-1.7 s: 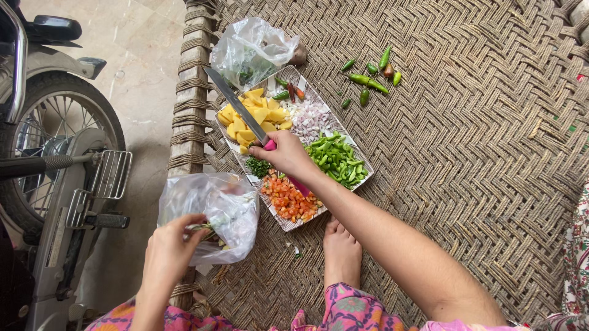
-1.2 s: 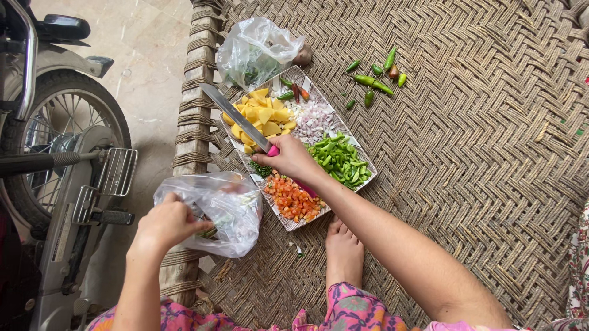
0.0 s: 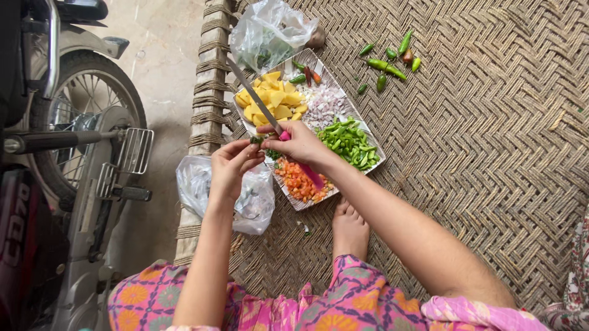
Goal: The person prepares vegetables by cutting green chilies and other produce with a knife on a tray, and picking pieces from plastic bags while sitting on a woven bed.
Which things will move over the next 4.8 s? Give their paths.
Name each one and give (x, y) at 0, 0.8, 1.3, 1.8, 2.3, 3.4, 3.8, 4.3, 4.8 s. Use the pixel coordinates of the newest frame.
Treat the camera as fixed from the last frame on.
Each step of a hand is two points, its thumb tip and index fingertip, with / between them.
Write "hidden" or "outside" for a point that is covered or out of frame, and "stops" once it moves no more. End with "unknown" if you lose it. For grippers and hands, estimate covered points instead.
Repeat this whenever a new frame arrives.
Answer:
knife with pink handle: (276, 126) (273, 129) (278, 145) (271, 127) (258, 134) (274, 134) (271, 130) (273, 111) (272, 121)
small bunch of green herbs: (257, 140) (244, 141) (230, 138) (251, 139) (245, 144) (264, 140) (270, 148) (270, 118) (268, 125)
left hand: (251, 147)/(253, 142) (236, 146)/(238, 140) (227, 145)/(224, 141) (249, 148)/(248, 139) (240, 146)/(239, 145) (259, 146)/(262, 138) (260, 146)/(263, 138) (268, 121)/(270, 115) (267, 123)/(268, 120)
right hand: (263, 141)/(258, 135) (264, 151)/(260, 145) (279, 159)/(283, 152) (258, 138)/(258, 131) (249, 147)/(253, 149) (265, 145)/(286, 137) (265, 143)/(285, 135) (271, 114)/(286, 131) (274, 122)/(280, 140)

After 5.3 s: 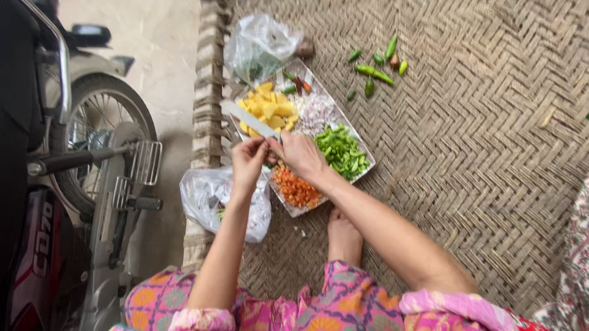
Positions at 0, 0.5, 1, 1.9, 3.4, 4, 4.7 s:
knife with pink handle: (272, 136) (277, 134) (287, 133) (288, 134) (293, 118) (299, 126) (305, 115)
small bunch of green herbs: (267, 143) (277, 134) (278, 144) (290, 134) (296, 118) (291, 129) (304, 143)
left hand: (266, 143)/(270, 141) (264, 144)/(269, 139) (265, 139)/(270, 134) (274, 138)/(280, 137) (283, 131)/(282, 126) (284, 136)/(284, 134) (282, 135)/(284, 128)
right hand: (268, 138)/(285, 141) (269, 142)/(289, 140) (278, 138)/(297, 138) (277, 135)/(296, 140) (289, 121)/(299, 125) (292, 132)/(300, 127) (308, 131)/(310, 124)

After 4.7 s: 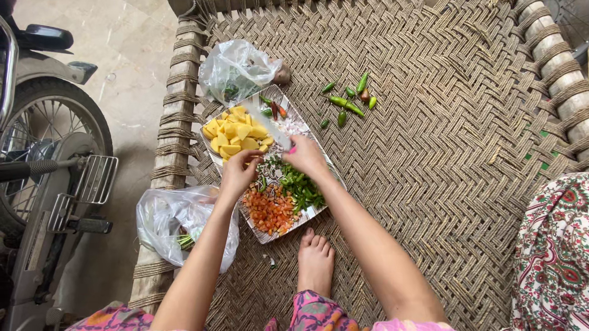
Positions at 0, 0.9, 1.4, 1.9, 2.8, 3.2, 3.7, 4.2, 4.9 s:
knife with pink handle: (283, 141) (337, 148) (321, 144) (334, 160) (284, 156) (319, 144) (339, 164) (343, 181) (336, 175)
rectangular tray of chopped vegetables: (272, 164) (278, 176) stops
left hand: (258, 160)/(261, 152) (240, 155)/(228, 146) (242, 156)/(230, 146) (275, 153)/(276, 140) (250, 161)/(248, 151) (247, 173)/(245, 162) (215, 160)/(202, 146) (209, 165)/(203, 155) (216, 94)/(213, 97)
right hand: (284, 156)/(287, 149) (327, 163)/(331, 157) (316, 156)/(324, 145) (329, 172)/(335, 159) (281, 173)/(287, 162) (312, 157)/(317, 152) (354, 174)/(340, 149) (358, 185)/(344, 154) (238, 88)/(226, 69)

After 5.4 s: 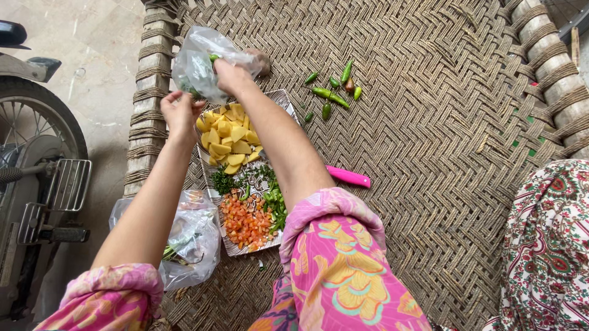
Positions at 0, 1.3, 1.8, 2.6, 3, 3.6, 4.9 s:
clear plastic bag of green chilies: (211, 63) (209, 70) (216, 77) (217, 76) (217, 76) (220, 85) (216, 96)
handful of green chilies: hidden (209, 78) (219, 87) (235, 122) (274, 130) (276, 126) (243, 174)
orange-red chili: hidden hidden hidden (215, 123) (237, 147) hidden hidden
left hand: (194, 91)/(181, 91) (181, 88)/(171, 59) (186, 94)/(178, 66) (184, 110)/(203, 97) (219, 133)/(237, 125) (201, 83)/(201, 80) (217, 160)/(242, 150)
right hand: (224, 80)/(216, 69) (208, 54)/(210, 52) (213, 63)/(216, 65) (232, 108)/(223, 114) (272, 119)/(262, 120) (276, 110)/(265, 111) (234, 151)/(233, 142)

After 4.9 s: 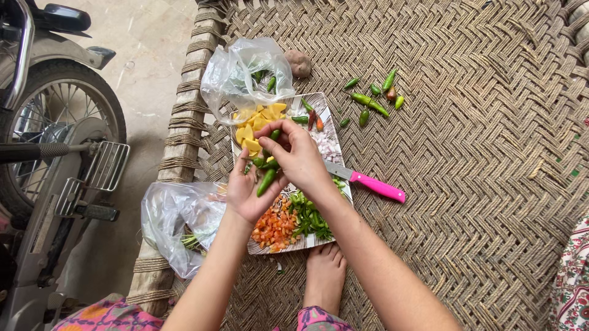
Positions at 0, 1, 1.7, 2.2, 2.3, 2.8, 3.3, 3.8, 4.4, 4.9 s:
handful of green chilies: (267, 165) (253, 192) (203, 187) (210, 183) (214, 184) (215, 185) (250, 172) (240, 194) (245, 182) (244, 179)
left hand: (243, 149)/(269, 140) (256, 175)/(263, 177) (194, 166)/(216, 155) (212, 166)/(227, 154) (217, 166)/(228, 160) (224, 170)/(232, 159) (240, 174)/(245, 178) (250, 175)/(255, 171) (264, 183)/(266, 182) (250, 177)/(261, 173)
right hand: (261, 140)/(261, 131) (260, 169)/(265, 168) (174, 224)/(170, 206) (241, 141)/(235, 131) (229, 156)/(227, 141) (234, 161)/(239, 154) (186, 203)/(194, 199) (228, 159)/(232, 152) (247, 168)/(251, 161) (253, 159)/(257, 155)

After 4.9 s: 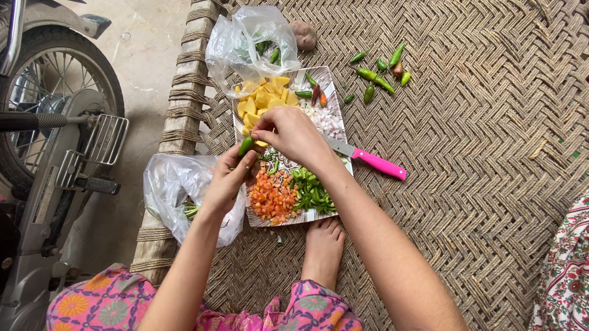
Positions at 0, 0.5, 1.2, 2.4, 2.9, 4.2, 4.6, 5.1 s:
handful of green chilies: (246, 154) (240, 162) (248, 154) (240, 173) (244, 170) (244, 168) (240, 168) (242, 156)
left hand: (252, 153)/(263, 149) (239, 146)/(250, 146) (247, 149)/(254, 147) (232, 147)/(242, 146) (236, 146)/(249, 155) (236, 149)/(253, 141) (231, 148)/(245, 147) (238, 148)/(244, 142)
right hand: (255, 134)/(259, 130) (249, 140)/(250, 134) (250, 124)/(251, 124) (244, 150)/(243, 143) (243, 140)/(246, 134) (244, 150)/(242, 138) (237, 143)/(240, 138) (245, 135)/(249, 135)

